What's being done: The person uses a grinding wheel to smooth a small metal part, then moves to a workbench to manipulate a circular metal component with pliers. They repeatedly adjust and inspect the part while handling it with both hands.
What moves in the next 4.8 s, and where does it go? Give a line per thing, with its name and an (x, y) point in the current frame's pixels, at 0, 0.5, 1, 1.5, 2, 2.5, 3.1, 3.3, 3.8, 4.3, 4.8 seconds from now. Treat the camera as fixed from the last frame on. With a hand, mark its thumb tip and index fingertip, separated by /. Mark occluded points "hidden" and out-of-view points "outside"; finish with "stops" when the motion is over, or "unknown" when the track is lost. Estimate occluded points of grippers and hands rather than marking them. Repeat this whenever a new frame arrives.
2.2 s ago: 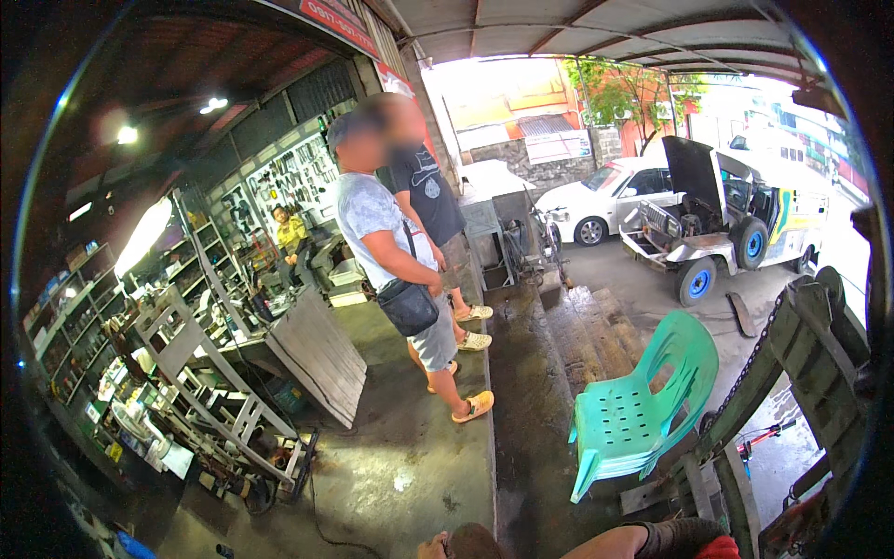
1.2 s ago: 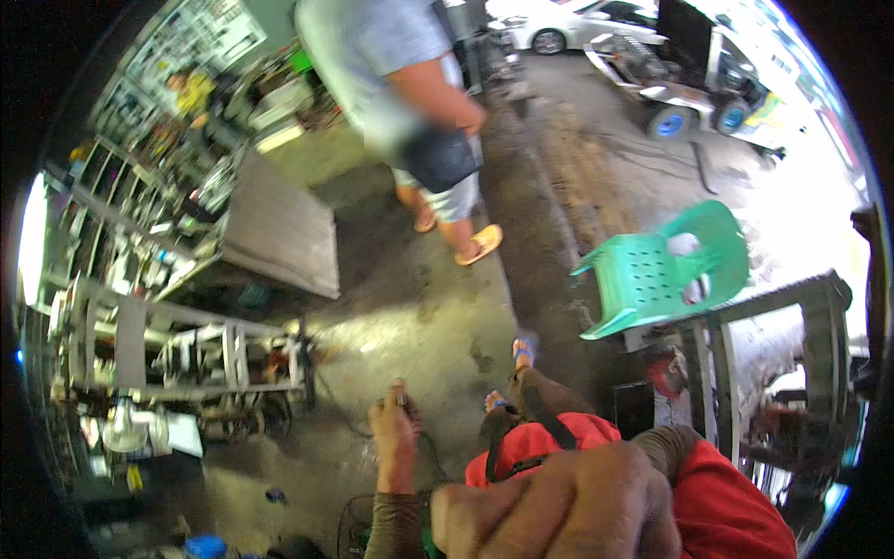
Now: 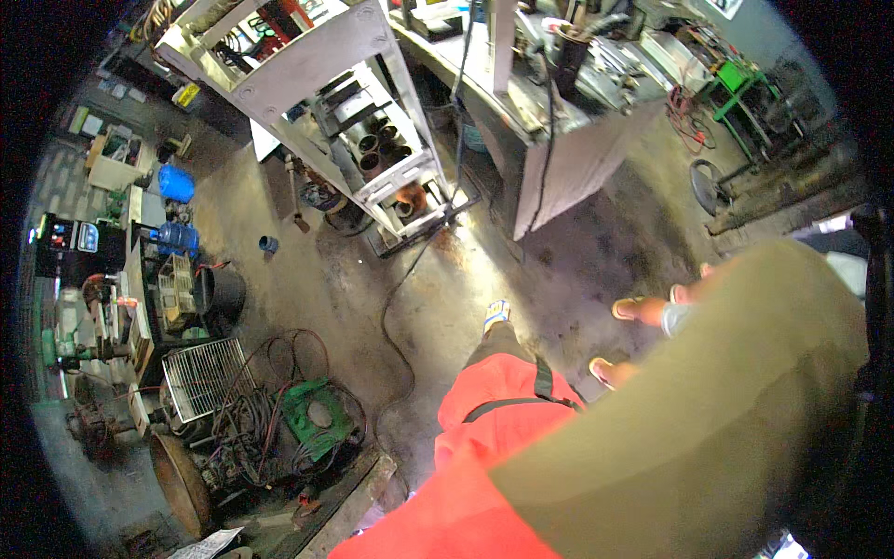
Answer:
small metal piece: hidden hidden (731, 102) (661, 58) (643, 33) (642, 34) outside outside outside (528, 0) (519, 8)
right hand: (621, 420)/(620, 420) (638, 328)/(637, 333) (690, 221)/(689, 227) (712, 207)/(714, 211) (696, 127)/(698, 129) (676, 72)/(677, 73) (657, 63)/(659, 64) (629, 46)/(631, 47) outside outside (464, 15)/(445, 11)

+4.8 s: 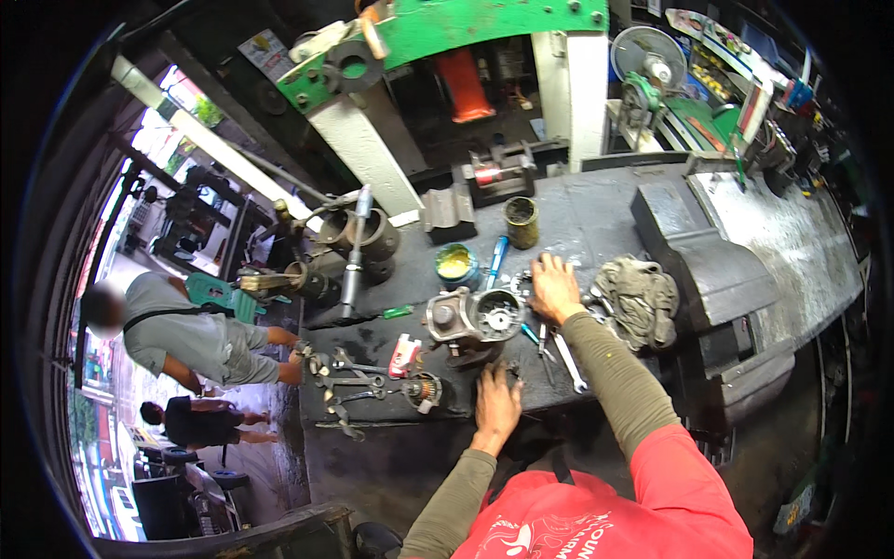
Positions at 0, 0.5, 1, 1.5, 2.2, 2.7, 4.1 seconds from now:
circular metal brush holder: (524, 284) (516, 315) (504, 357) (487, 411) (427, 422) (442, 430) (493, 413)
left hand: (519, 383)/(501, 361) (500, 386)/(491, 373) (519, 372)/(532, 374) (455, 379)/(486, 370) (394, 394)/(438, 377) (404, 409)/(452, 379) (479, 391)/(514, 397)
right hand: (535, 295)/(538, 266) (550, 261)/(553, 254) (567, 323)/(575, 300) (466, 427)/(454, 393) (489, 435)/(489, 369) (642, 320)/(645, 297) (499, 427)/(472, 406)

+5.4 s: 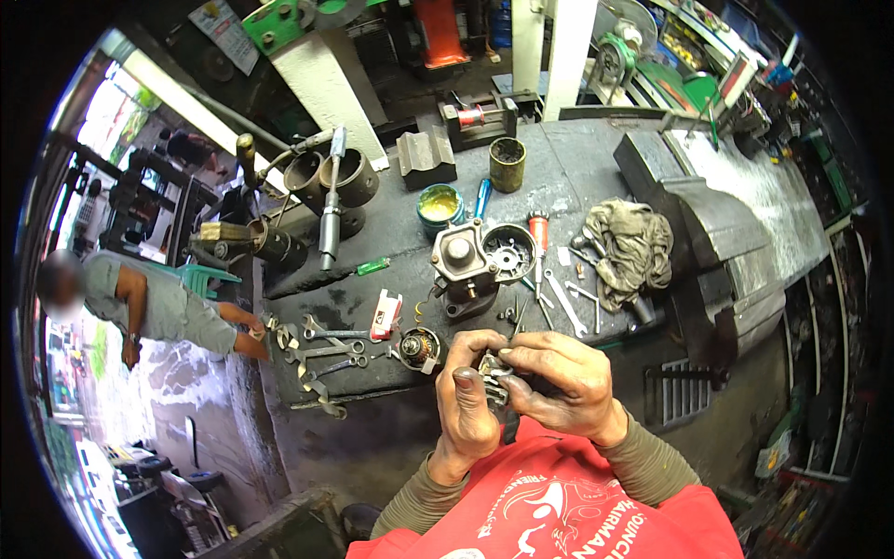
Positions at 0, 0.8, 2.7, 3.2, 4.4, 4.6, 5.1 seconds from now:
circular metal brush holder: (494, 375) (475, 395) (491, 402) (515, 389) (475, 399) (475, 397) (491, 419)
left hand: (460, 375)/(499, 342) (451, 392)/(473, 358) (480, 378)/(491, 377) (522, 373)/(529, 371) (466, 374)/(479, 379) (462, 369)/(475, 374) (487, 396)/(496, 395)
right hand: (510, 383)/(510, 354) (487, 398)/(488, 369) (547, 335)/(552, 323) (545, 379)/(547, 365) (475, 396)/(469, 384) (473, 392)/(465, 382) (538, 378)/(528, 363)

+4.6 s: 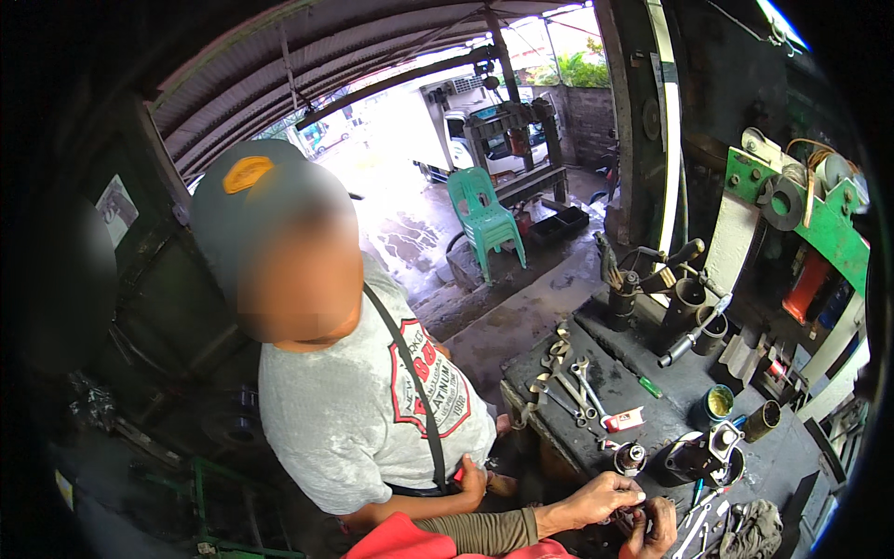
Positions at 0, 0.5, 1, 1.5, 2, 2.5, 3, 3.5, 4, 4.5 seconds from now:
circular metal brush holder: (631, 516) (617, 535) (632, 520) (622, 501) (604, 481) (621, 489) (642, 510) (623, 527) (627, 540) (641, 538)
long-nose pliers: hidden hidden hidden hidden hidden (759, 517) (683, 524) (686, 539) outside outside
left hand: (641, 496)/(639, 506) (634, 523)/(633, 528) (642, 492)/(648, 503) (626, 469)/(644, 474) (602, 449)/(617, 458) (623, 455)/(643, 463) (649, 481)/(660, 492) (640, 496)/(649, 512) (649, 516)/(645, 525) (648, 548)/(654, 537)
right hand: (644, 511)/(650, 502) (656, 545)/(664, 532) (738, 551)/(746, 541) (721, 526)/(720, 528) (731, 527)/(743, 526) (764, 522)/(770, 514) (668, 521)/(684, 496) (658, 533)/(667, 518) (644, 550)/(653, 538) (652, 553)/(658, 542)

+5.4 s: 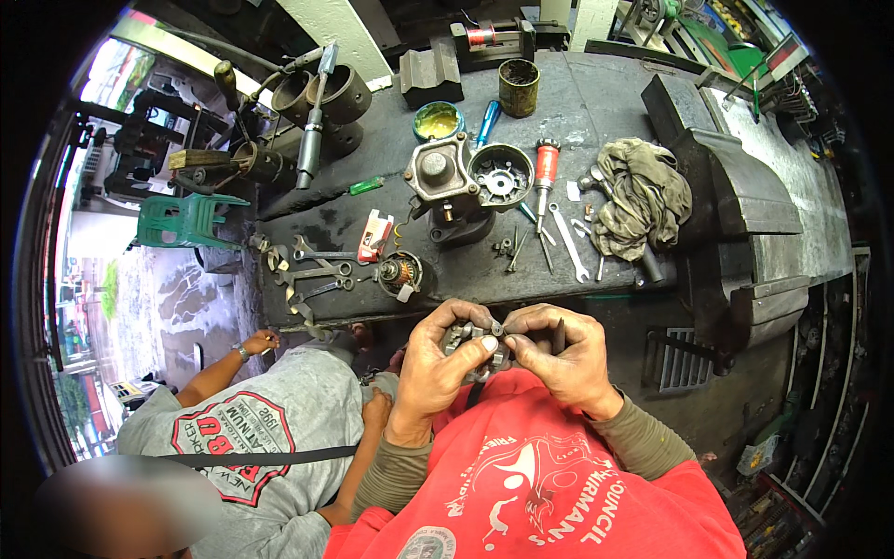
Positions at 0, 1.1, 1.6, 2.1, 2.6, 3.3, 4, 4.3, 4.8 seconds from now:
circular metal brush holder: (475, 349) (473, 341) (516, 289) (555, 300) (446, 354) (377, 383) (436, 369) (444, 383) (451, 391)
long-nose pliers: (559, 340) (564, 333) (600, 309) (607, 311) (575, 322) (460, 370) (503, 364) (509, 389) (512, 406)
left hand: (489, 345)/(485, 327) (484, 328)/(475, 317) (513, 283)/(504, 273) (515, 268)/(543, 266) (409, 328)/(459, 307) (353, 366)/(382, 349) (434, 355)/(454, 345) (460, 355)/(471, 364) (472, 363)/(478, 380)
right hand: (512, 343)/(512, 328) (521, 337)/(516, 322) (576, 333)/(569, 300) (604, 334)/(604, 304) (572, 345)/(588, 332) (489, 398)/(493, 387) (535, 396)/(545, 378) (517, 413)/(537, 414) (517, 425)/(535, 440)

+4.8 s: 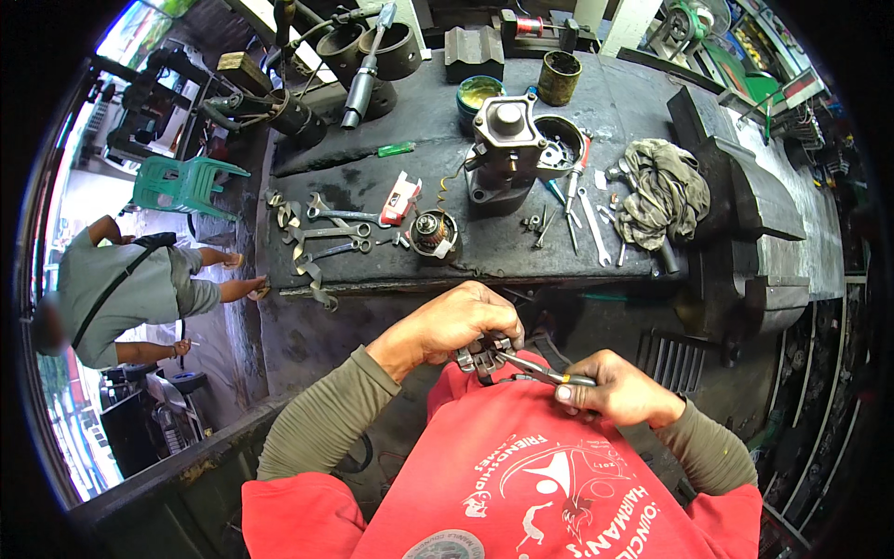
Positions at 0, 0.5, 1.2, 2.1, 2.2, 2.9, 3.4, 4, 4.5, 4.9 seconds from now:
circular metal brush holder: (485, 355) (499, 343) hidden (501, 353) (502, 352) (521, 324) (499, 327) (456, 331) (466, 346) (468, 343)
long-nose pliers: (548, 375) (557, 360) (557, 356) (560, 379) (561, 378) (566, 361) (561, 352) (521, 391) (532, 402) (536, 402)
left hand: (511, 326)/(513, 345) (527, 314)/(522, 331) (528, 313)/(520, 329) (530, 325)/(533, 345) (532, 322)/(535, 341) (534, 295)/(550, 307) (531, 345)/(545, 304) (469, 430)/(487, 296) (527, 417)/(507, 331) (533, 385)/(511, 339)
right hand: (554, 393)/(567, 412) (557, 384)/(573, 395) (561, 377)/(581, 383) (574, 393)/(580, 417) (580, 388)/(580, 420) (598, 373)/(601, 414) (569, 376)/(574, 390) (567, 415)/(546, 461) (577, 411)/(557, 465) (576, 402)/(571, 452)

